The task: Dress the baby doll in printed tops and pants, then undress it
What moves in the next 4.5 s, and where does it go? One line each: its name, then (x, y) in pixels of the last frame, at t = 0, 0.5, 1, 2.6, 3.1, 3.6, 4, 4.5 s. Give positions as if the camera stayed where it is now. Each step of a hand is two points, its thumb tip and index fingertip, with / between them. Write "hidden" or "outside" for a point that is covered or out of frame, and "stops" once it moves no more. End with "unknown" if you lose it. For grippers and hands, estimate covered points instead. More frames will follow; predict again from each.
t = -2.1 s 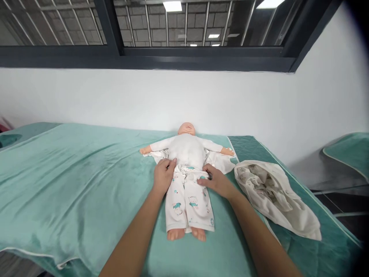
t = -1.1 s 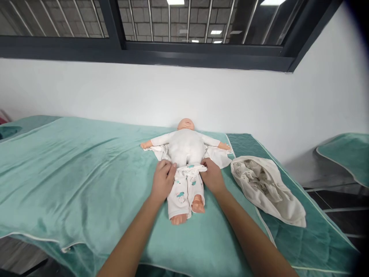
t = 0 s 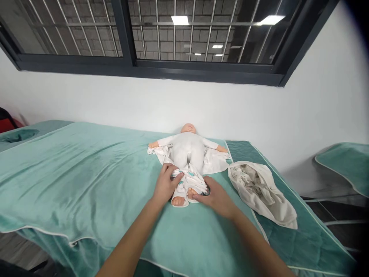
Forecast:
baby doll with white cloth body: (189, 147) (189, 147) (189, 147) (187, 149) (173, 142) (123, 142) stops
white pants with teal print: (189, 183) (190, 200) (200, 190) (161, 180) (161, 180) (161, 180) (161, 180) (163, 196)
white top with teal print: (213, 161) (213, 161) (213, 161) (213, 161) (213, 161) (213, 161) (213, 161) (198, 164)
left hand: (182, 174)/(181, 171) (185, 191)/(177, 200) (190, 155)/(190, 159) (179, 157)/(179, 158) (165, 141)/(172, 148) (113, 144)/(121, 155) (108, 149)/(109, 151) (175, 175)/(174, 170)
right hand: (193, 195)/(197, 186) (202, 202)/(203, 198) (245, 153)/(221, 178) (190, 134)/(198, 129) (180, 127)/(187, 131) (131, 129)/(141, 129) (155, 136)/(161, 136) (182, 153)/(182, 152)

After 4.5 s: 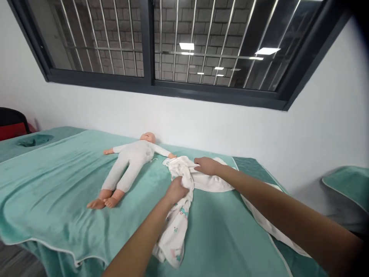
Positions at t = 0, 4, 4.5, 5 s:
left hand: (191, 190)/(188, 184) (148, 253)/(155, 231) unknown

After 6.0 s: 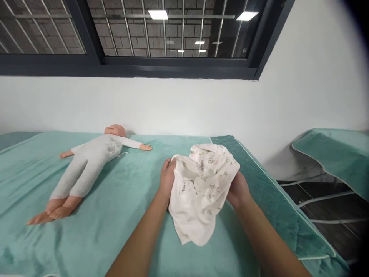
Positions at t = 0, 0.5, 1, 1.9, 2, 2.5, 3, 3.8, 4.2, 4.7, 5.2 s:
cream top with beige print: (192, 212) (192, 219) (196, 201) (156, 176) (144, 178) (170, 208) (177, 206) (179, 180) (180, 175) (177, 175) (173, 176)
cream pants with beige print: (214, 168) (211, 182) (258, 192) (264, 196) stops
left hand: (182, 163)/(181, 165) (185, 175)/(187, 173) (185, 172)/(185, 175) (119, 149)/(135, 135) (103, 160)/(116, 147) (134, 170)/(134, 167) (162, 183)/(164, 178) (168, 161)/(165, 152) (172, 159)/(167, 153) (171, 165)/(168, 158) (133, 176)/(134, 170)
right hand: (222, 161)/(210, 162) (214, 171)/(207, 167) (260, 177)/(260, 182) (199, 152)/(189, 150) (207, 158)/(194, 155) (212, 160)/(208, 160) (190, 178)/(192, 174) (187, 162)/(193, 152) (187, 159)/(194, 153) (179, 173)/(180, 165) (183, 191)/(182, 182)

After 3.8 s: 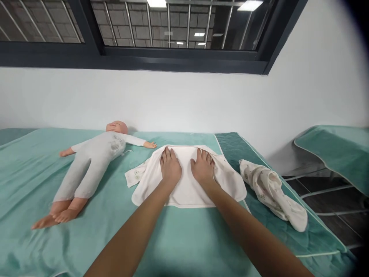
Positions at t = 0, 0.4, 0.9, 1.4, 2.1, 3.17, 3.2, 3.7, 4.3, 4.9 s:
left hand: (175, 159)/(171, 149) (178, 157)/(172, 150) (178, 162)/(174, 156) (139, 175)/(139, 169) stops
right hand: (194, 160)/(199, 149) (194, 157)/(200, 150) (186, 171)/(187, 162) (193, 190)/(190, 181) (230, 161)/(228, 160) (216, 173)/(211, 171) (217, 173)/(211, 172) (222, 179)/(221, 167) (238, 158)/(241, 157) (231, 161)/(234, 165)

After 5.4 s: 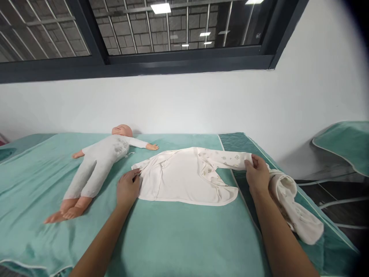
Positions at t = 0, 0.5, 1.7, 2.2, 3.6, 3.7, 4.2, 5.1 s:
cream top with beige print: (182, 176) (182, 177) (185, 179) (185, 179) (197, 176) stops
left hand: (138, 176)/(141, 171) (137, 176)/(141, 171) (138, 177)/(141, 173) (144, 178)/(147, 172) (156, 192)/(159, 190) (168, 200)/(170, 199) (138, 190)/(143, 181) (158, 187)/(156, 186)
right hand: (246, 161)/(249, 155) (230, 165)/(230, 157) (216, 155)/(216, 148) (199, 167)/(201, 158) (174, 154)/(173, 153) (176, 154)/(174, 153) (162, 162)/(161, 153) (168, 163)/(162, 163)

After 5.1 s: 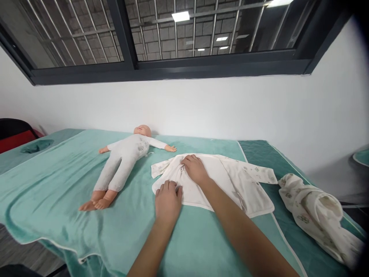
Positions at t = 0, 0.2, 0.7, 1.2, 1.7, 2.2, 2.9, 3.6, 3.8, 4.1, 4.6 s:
baby doll with white cloth body: (130, 148) (130, 148) (130, 148) (128, 150) (153, 147) (212, 162) (209, 167) (211, 162) (212, 162) (221, 164) (218, 164)
cream top with beige print: (214, 180) (214, 180) (205, 186) (205, 186) (205, 186) (205, 186) (205, 186) (184, 189) (183, 187) stops
left hand: (179, 187)/(177, 187) (179, 189)/(179, 192) (137, 176)/(138, 181) (113, 154)/(119, 160) (142, 153)/(151, 155) (203, 171)/(201, 163) unknown
right hand: (187, 165)/(181, 164) (189, 164)/(183, 164) (183, 159)/(177, 156) (144, 137)/(149, 137) unknown

